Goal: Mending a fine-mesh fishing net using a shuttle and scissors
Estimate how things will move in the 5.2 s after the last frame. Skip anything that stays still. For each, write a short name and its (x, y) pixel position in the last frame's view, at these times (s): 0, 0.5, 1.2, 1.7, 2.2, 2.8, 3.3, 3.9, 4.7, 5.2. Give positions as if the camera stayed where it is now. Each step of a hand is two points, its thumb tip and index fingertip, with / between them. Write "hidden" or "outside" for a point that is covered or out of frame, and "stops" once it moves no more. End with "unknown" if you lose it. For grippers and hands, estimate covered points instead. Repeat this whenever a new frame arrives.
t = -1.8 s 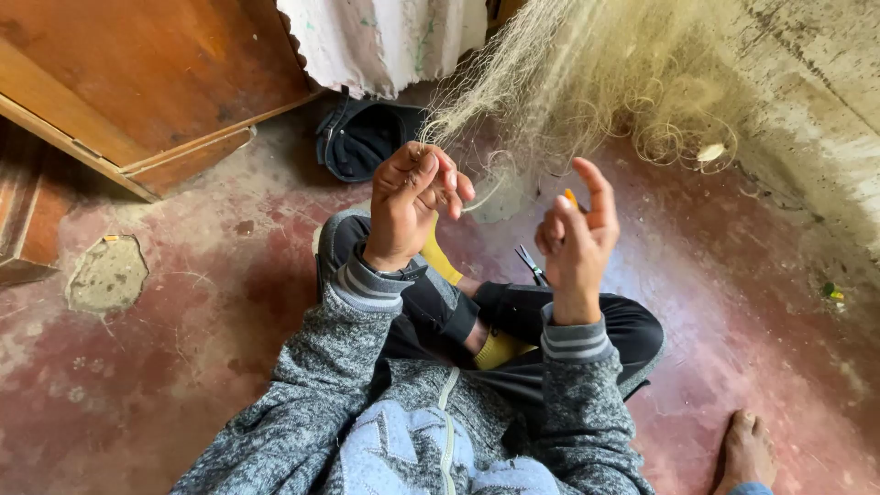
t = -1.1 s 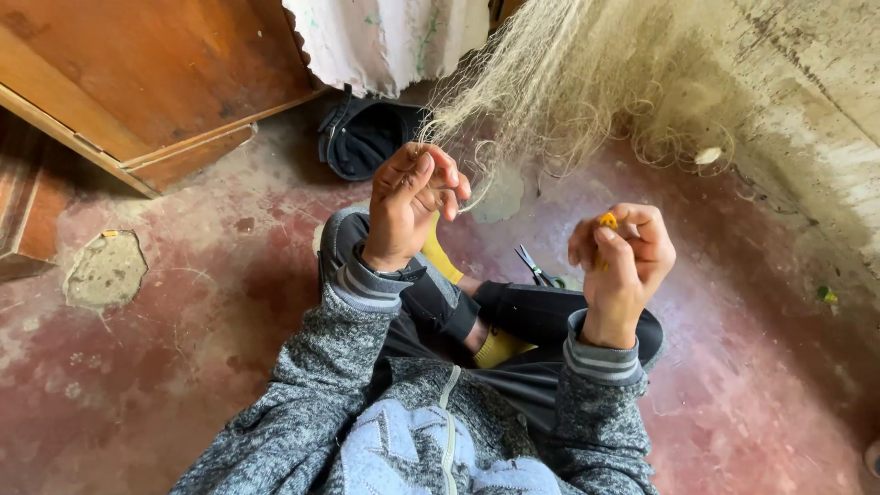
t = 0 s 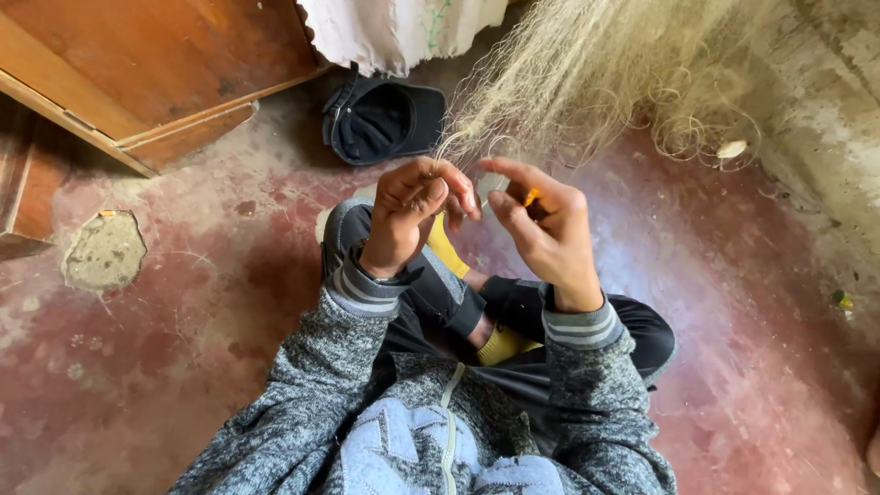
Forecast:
yellow netting shuttle: (532, 198) (554, 176) (620, 180) (564, 135) (535, 138) (503, 168) (329, 397) (524, 222) (523, 156) (552, 176)
pale fine-mesh fishing net: (591, 76) (584, 72) (592, 74) (592, 74) (591, 68) (596, 70) (611, 86) (610, 88) (616, 87) (621, 79)
left hand: (442, 181)/(464, 187) (441, 180)/(462, 188) (431, 174)/(453, 183) (436, 184)/(458, 190) (431, 188)/(456, 193) (433, 188)/(457, 197) (443, 199)/(463, 203) (462, 191)/(464, 195) (472, 192)/(477, 194) (461, 183)/(465, 191)
right hand: (490, 197)/(485, 170) (509, 156)/(502, 155) (645, 158)/(602, 139) (579, 141)/(567, 110) (540, 138)/(533, 134) (479, 175)/(520, 164) (346, 385)/(333, 373) (532, 231)/(531, 219) (531, 165)/(530, 152) (562, 182)/(563, 177)

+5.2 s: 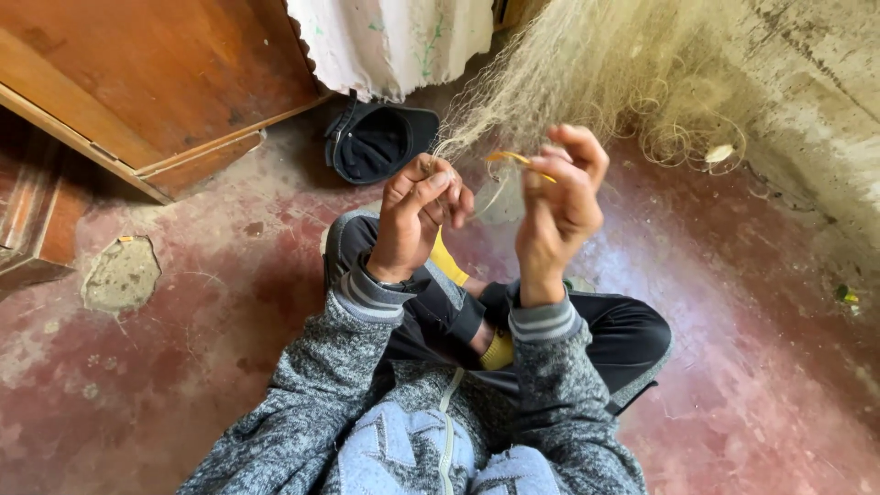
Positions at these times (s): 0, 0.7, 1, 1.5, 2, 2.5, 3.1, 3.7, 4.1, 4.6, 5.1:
yellow netting shuttle: (520, 161) (558, 206) (536, 218) (526, 222) (530, 220) (499, 234) (491, 241) (477, 252) (540, 185) (518, 167) (518, 171)
left hand: (444, 177)/(448, 185) (421, 169)/(428, 189) (424, 169)/(425, 184) (450, 138)/(449, 140) (472, 126)/(479, 120) (450, 132)/(458, 126) (450, 143)/(459, 135) (454, 150)/(462, 143) (450, 146)/(459, 139) (437, 132)/(446, 124) (439, 127)/(454, 131)
right hand: (529, 166)/(530, 161) (536, 196)/(537, 177) (518, 212)/(509, 204) (503, 216)/(494, 201) (512, 215)/(503, 202) (483, 228)/(471, 214) (483, 239)/(470, 228) (473, 253)/(456, 244) (520, 181)/(519, 157) (496, 165)/(494, 165) (500, 167)/(494, 155)

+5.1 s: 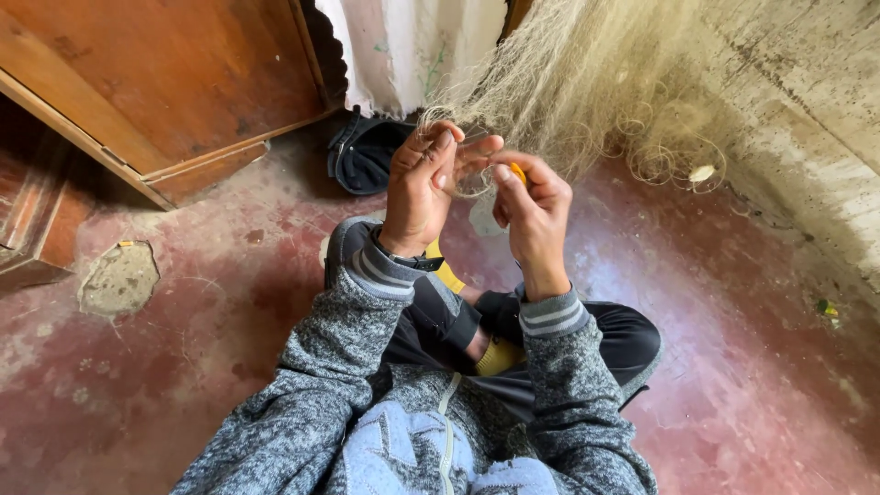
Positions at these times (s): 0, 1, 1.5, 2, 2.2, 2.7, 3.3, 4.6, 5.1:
yellow netting shuttle: (517, 173) (497, 271) (442, 245) (518, 158) (505, 117) (499, 126) (496, 123) (550, 206) (496, 242)
pale fine-mesh fishing net: (577, 83) (563, 83) (566, 85) (559, 76) (561, 61) (559, 66) (565, 68) (576, 78) (581, 81)
left hand: (446, 130)/(460, 134) (446, 139)/(454, 138) (465, 157)/(464, 137) (440, 124)/(442, 134) (443, 128)/(440, 131) (443, 123)/(452, 133) (454, 128)/(463, 136) (449, 130)/(461, 137) (476, 126)/(479, 135)
right hand: (501, 169)/(495, 159) (480, 264)/(466, 260) (448, 254)/(425, 251) (519, 162)/(489, 153) (524, 115)/(503, 104) (491, 122)/(487, 115) (497, 122)/(494, 95) (523, 209)/(517, 200) (496, 237)/(477, 226)

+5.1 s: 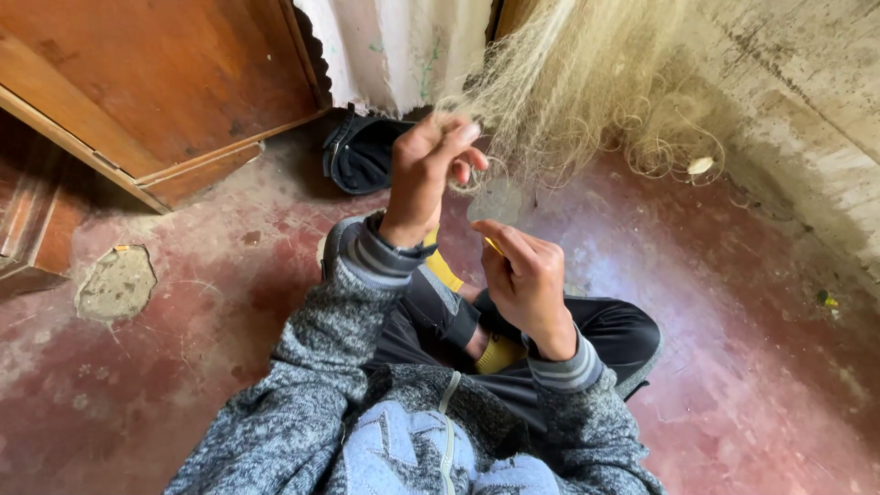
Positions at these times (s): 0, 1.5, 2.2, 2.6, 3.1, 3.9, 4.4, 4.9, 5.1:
yellow netting shuttle: (494, 246) (528, 218) (491, 230) (506, 178) (489, 149) (488, 157) (596, 147) (516, 135) (499, 184)
pale fine-mesh fishing net: (577, 80) (559, 81) (546, 73) (539, 71) (540, 69) (551, 75) (566, 77) stops
left hand: (471, 127)/(474, 137) (443, 145)/(454, 148) (432, 149)/(449, 144) (437, 156)/(452, 147) (443, 165)/(457, 156) (454, 170)/(466, 157) (472, 155)/(471, 121) (471, 132)/(473, 135) (457, 124)/(462, 130)
right hand: (493, 241)/(474, 230) (519, 207)/(505, 186) (503, 223)/(490, 218) (509, 175)/(511, 157) (501, 160)/(511, 129) (479, 153)/(478, 140) (619, 148)/(614, 141) (516, 134)/(508, 128) (507, 183)/(492, 185)

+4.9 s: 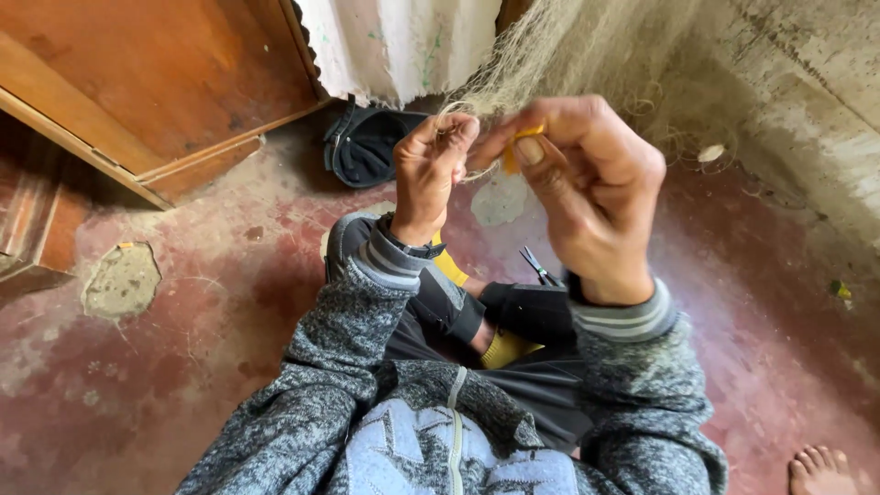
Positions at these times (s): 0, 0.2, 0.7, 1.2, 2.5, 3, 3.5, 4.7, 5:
yellow netting shuttle: (520, 143) (502, 189) (492, 122) (479, 123) (537, 99) (550, 78) (519, 83) (556, 136) (433, 248)
pale fine-mesh fishing net: (571, 58) (570, 65) (577, 66) (581, 67) (520, 61) (509, 82) (498, 81) (547, 52) (579, 70)
left hand: (472, 128)/(474, 131) (458, 121)/(462, 127) (458, 122)/(463, 122) (456, 117)/(462, 123) (446, 148)/(448, 123) (446, 157)/(458, 131) (448, 166)/(460, 134) (450, 160)/(451, 140) (441, 150)/(468, 178)
right hand: (520, 142)/(512, 135) (509, 188)/(494, 189) (505, 127)/(499, 121) (487, 133)/(486, 123) (513, 110)/(509, 112) (524, 55)/(526, 64) (514, 48)/(508, 61) (535, 95)/(535, 91) (446, 205)/(441, 206)

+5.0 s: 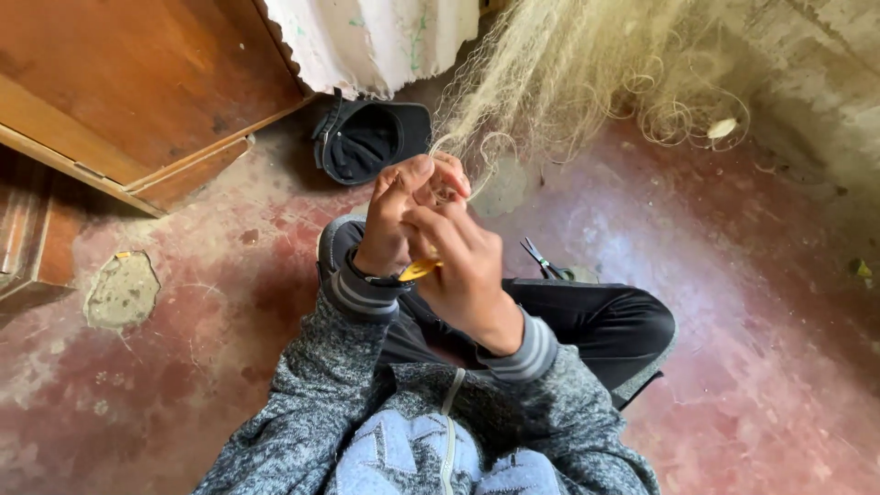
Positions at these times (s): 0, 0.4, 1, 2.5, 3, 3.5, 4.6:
yellow netting shuttle: (419, 269) (514, 249) (527, 259) (496, 161) (594, 190) (554, 165) (548, 386)
pale fine-mesh fishing net: (571, 66) (566, 62) (580, 67) (563, 65) (561, 68) (553, 67) (553, 37)
left hand: (424, 162)/(455, 189) (447, 164)/(454, 169) (457, 162)/(462, 176) (442, 155)/(450, 162) (445, 152)/(452, 162) (451, 161)/(457, 149) (433, 137)/(436, 154)
right hand: (432, 222)/(425, 225) (488, 246)/(482, 242) (522, 240)/(512, 194) (489, 159)/(496, 144) (590, 191)/(591, 186) (526, 167)/(510, 161) (513, 380)/(478, 323)

